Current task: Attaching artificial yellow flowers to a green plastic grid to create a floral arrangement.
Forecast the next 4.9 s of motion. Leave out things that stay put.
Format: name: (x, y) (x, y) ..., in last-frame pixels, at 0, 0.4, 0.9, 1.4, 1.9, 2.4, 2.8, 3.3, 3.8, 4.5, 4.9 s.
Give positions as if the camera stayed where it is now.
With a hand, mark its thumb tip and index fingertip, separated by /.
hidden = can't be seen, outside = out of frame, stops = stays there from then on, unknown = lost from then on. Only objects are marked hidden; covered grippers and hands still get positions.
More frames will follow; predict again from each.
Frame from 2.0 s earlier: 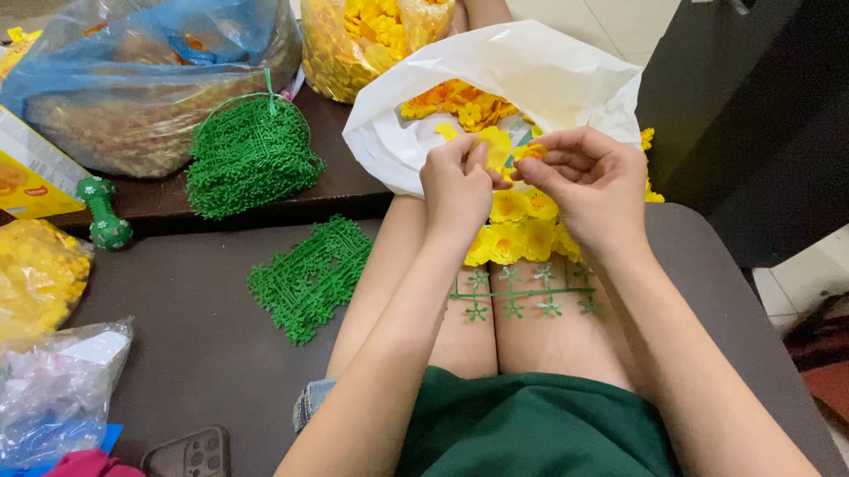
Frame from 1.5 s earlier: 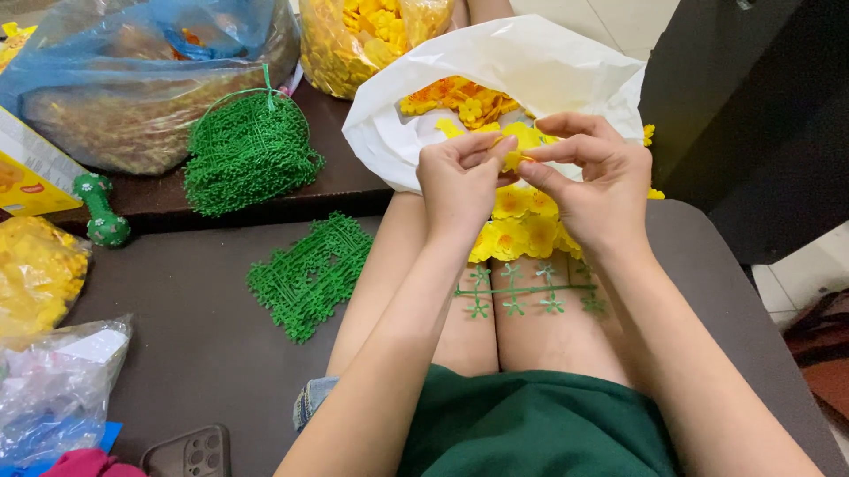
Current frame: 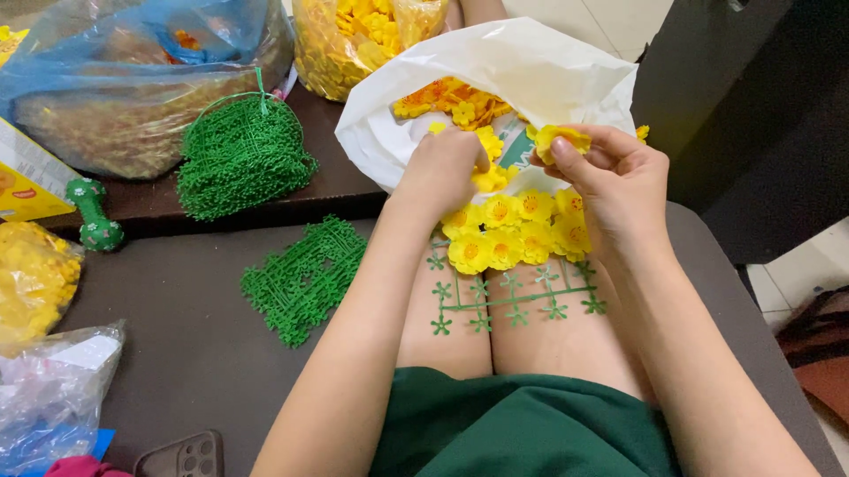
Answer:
green plastic grid with yellow flowers: (512, 269) (512, 269) (512, 269) (512, 269) (512, 269) (512, 269) (512, 269) (512, 269) (512, 269) (492, 243) (501, 243)
yellow artificial flower: (560, 140) (558, 138) (559, 109) (505, 110) (525, 110) (509, 168) (505, 172) (513, 164) (509, 174) (461, 209) (473, 194)
yellow fabric petal layer: hidden (502, 133) (477, 144) (475, 143) (452, 149) (466, 156) (495, 161) (509, 167) hidden hidden hidden
left hand: (468, 180)/(484, 168) (489, 128)/(485, 127) (469, 134)/(465, 141) (474, 135)/(468, 153) (435, 147)/(445, 138) (471, 144)/(465, 142) (493, 149)/(489, 151) (502, 162)/(503, 156) (429, 182)/(432, 190) (440, 186)/(430, 169) (460, 185)/(460, 171)
right hand: (547, 142)/(558, 128) (542, 143)/(560, 124) (518, 129)/(559, 96) (485, 148)/(501, 102) (502, 127)/(517, 98) (499, 176)/(516, 153) (506, 180)/(512, 162) (509, 179)/(516, 162) (495, 188)/(507, 163) (461, 215)/(465, 193) (475, 194)/(477, 187)

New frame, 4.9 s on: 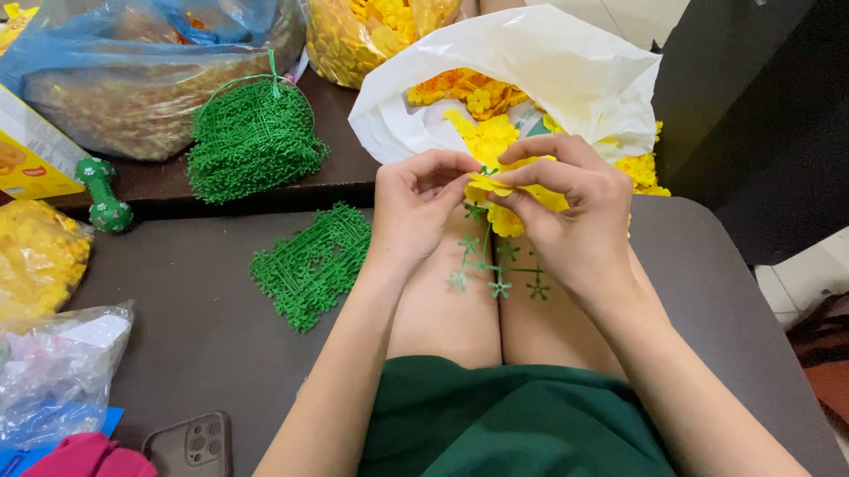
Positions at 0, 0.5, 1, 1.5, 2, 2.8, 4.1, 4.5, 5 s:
green plastic grid with yellow flowers: (520, 236) (519, 238) (540, 250) stops
yellow artificial flower: (490, 186) (486, 186) (479, 197) (456, 215) stops
yellow artificial flower: hidden hidden hidden hidden hidden hidden (535, 140) (525, 143) (563, 138)
left hand: (477, 176)/(478, 161) (481, 184)/(480, 169) (482, 198)/(480, 180) (426, 127)/(439, 128) (450, 114)/(451, 121) (445, 88)/(452, 93) (522, 140)/(532, 129) (519, 138)/(529, 129) (503, 143)/(490, 132)
right hand: (495, 185)/(498, 178) (491, 190)/(496, 186) (494, 198)/(499, 183) (512, 106)/(495, 91) (470, 103)/(468, 97) (509, 111)/(504, 102) (527, 152)/(538, 143) (524, 148)/(530, 140) (550, 138)/(557, 122)

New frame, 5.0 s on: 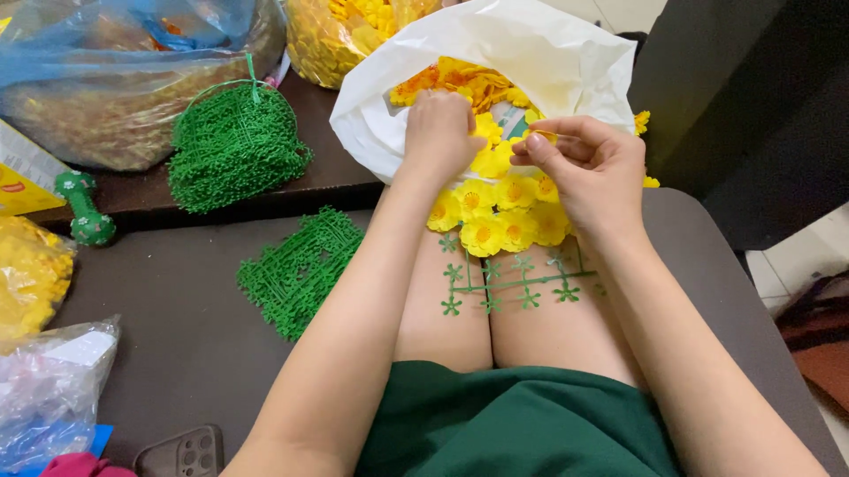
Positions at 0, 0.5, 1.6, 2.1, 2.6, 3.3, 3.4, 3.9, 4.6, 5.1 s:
yellow artificial flower: (537, 136) (546, 129) (525, 109) (507, 103) (512, 89) (510, 109) (515, 97) (491, 129) (504, 131) (548, 121)
yellow fabric petal layer: hidden (483, 151) (484, 129) (479, 136) (482, 128) (467, 186) (451, 106) (483, 124) (501, 131) hidden
left hand: (482, 142)/(469, 132) (485, 159)/(485, 143) (496, 129)/(472, 115) (467, 127)/(455, 151) (490, 99)/(442, 135) (489, 168)/(469, 185) (474, 105)/(441, 149) (479, 112)/(470, 109) (494, 119)/(503, 113) (497, 110)/(507, 108)
right hand: (523, 137)/(531, 121) (537, 131)/(544, 115) (494, 134)/(526, 98) (482, 136)/(505, 95) (490, 110)/(510, 82) (497, 131)/(505, 104) (503, 104)/(513, 93) (484, 147)/(499, 113) (494, 143)/(503, 127) (547, 123)/(556, 119)

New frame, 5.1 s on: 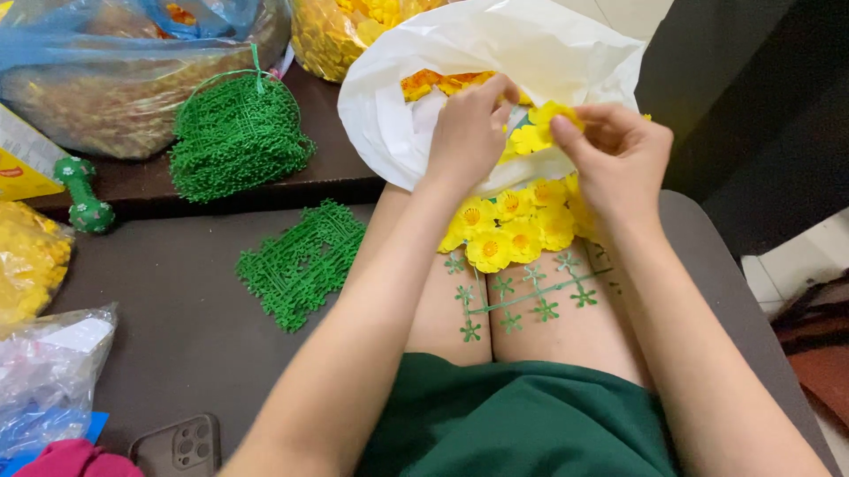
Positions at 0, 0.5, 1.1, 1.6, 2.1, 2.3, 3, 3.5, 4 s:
yellow artificial flower: (450, 233) (450, 233) (450, 233) (450, 233) (450, 233) (450, 233) (450, 233) (450, 233) (448, 216)
yellow artificial flower: (554, 119) (579, 112) (560, 122) (542, 127) (503, 145) (507, 144) (509, 152) (491, 165) (486, 188)
yellow fabric petal layer: hidden hidden hidden (508, 107) (496, 131) (501, 137) hidden hidden hidden
left hand: (503, 107)/(513, 105) (533, 101)/(532, 113) (530, 118)/(531, 113) (491, 104)/(492, 97) (493, 129)/(489, 119) (492, 129)/(489, 119) (489, 134)/(492, 128) (452, 270)/(431, 258) (460, 258)/(440, 251)
right hand: (554, 121)/(563, 117) (565, 125)/(593, 103) (562, 128)/(576, 120) (541, 137)/(548, 124) (505, 156)/(510, 136) (510, 155)/(515, 135) (494, 160)/(509, 139) (479, 180)/(493, 156) (481, 194)/(489, 174)

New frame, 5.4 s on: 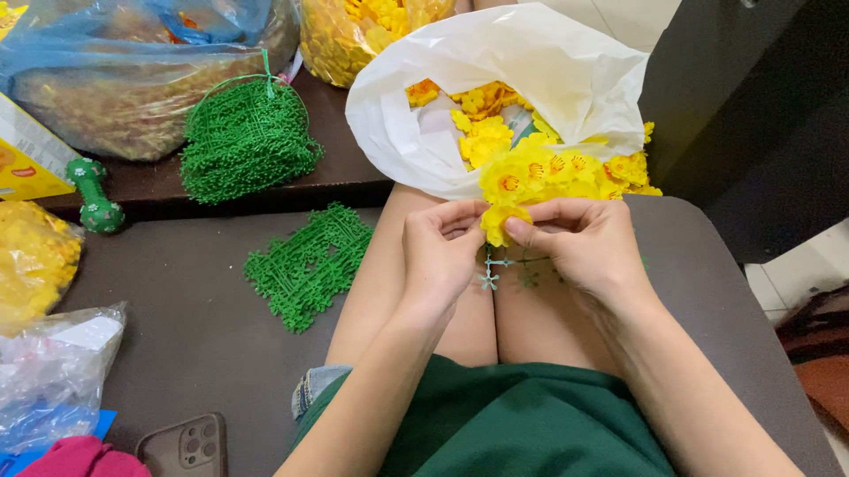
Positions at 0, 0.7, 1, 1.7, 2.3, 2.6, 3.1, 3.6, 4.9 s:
green plastic grid with yellow flowers: (547, 216) (545, 198) (540, 193) (541, 199) (540, 215) (527, 243) (511, 272) stops
yellow artificial flower: (507, 183) (495, 169) (502, 175) (507, 187) (498, 193) (454, 241) (420, 250) stops
yellow artificial flower: (504, 221) (495, 219) (496, 216) (502, 224) (502, 236) (479, 270) (437, 285) stops
left hand: (485, 221)/(489, 204) (488, 198)/(483, 189) (488, 202)/(484, 187) (492, 219)/(489, 205) (431, 171)/(473, 205) (484, 214)/(478, 194) (429, 113)/(439, 114) (430, 92)/(448, 70) (442, 103)/(450, 83)
right hand: (498, 224)/(515, 213) (492, 226)/(497, 217) (498, 221)/(505, 216) (505, 221)/(513, 214) (507, 234)/(522, 213) (480, 265)/(468, 243) (489, 105)/(469, 106) (494, 89)/(488, 80) (487, 93)/(470, 93)

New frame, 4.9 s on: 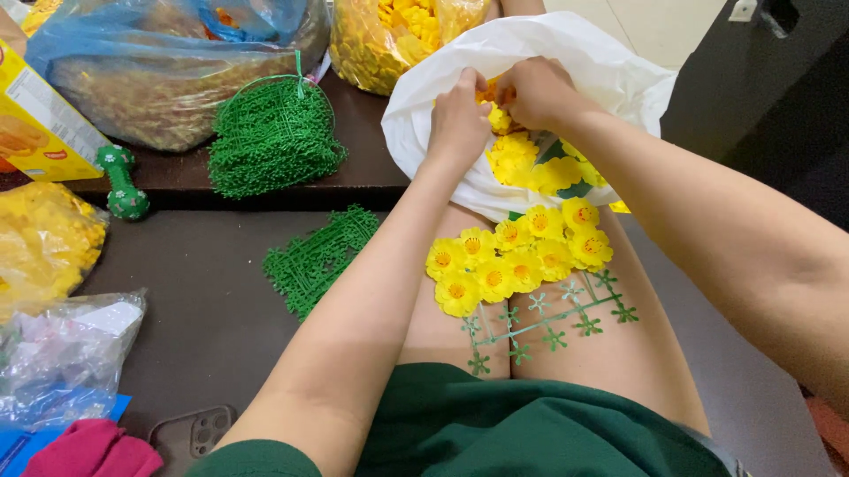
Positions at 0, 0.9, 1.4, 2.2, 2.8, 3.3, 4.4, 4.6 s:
yellow artificial flower: hidden hidden hidden hidden hidden (557, 160) (589, 167) (588, 166)
left hand: (474, 113)/(484, 95) (470, 129)/(479, 129) (473, 105)/(470, 119) (481, 92)/(478, 107) (505, 112)/(502, 106) (545, 156)/(545, 148) (504, 149)/(509, 143) (534, 183)/(539, 153)
right hand: (517, 105)/(500, 104) (509, 105)/(490, 93) (501, 99)/(503, 96) (510, 62)/(515, 77) (540, 149)/(546, 128) (552, 176)/(570, 166) (580, 165)/(596, 146) (578, 170)/(596, 152)

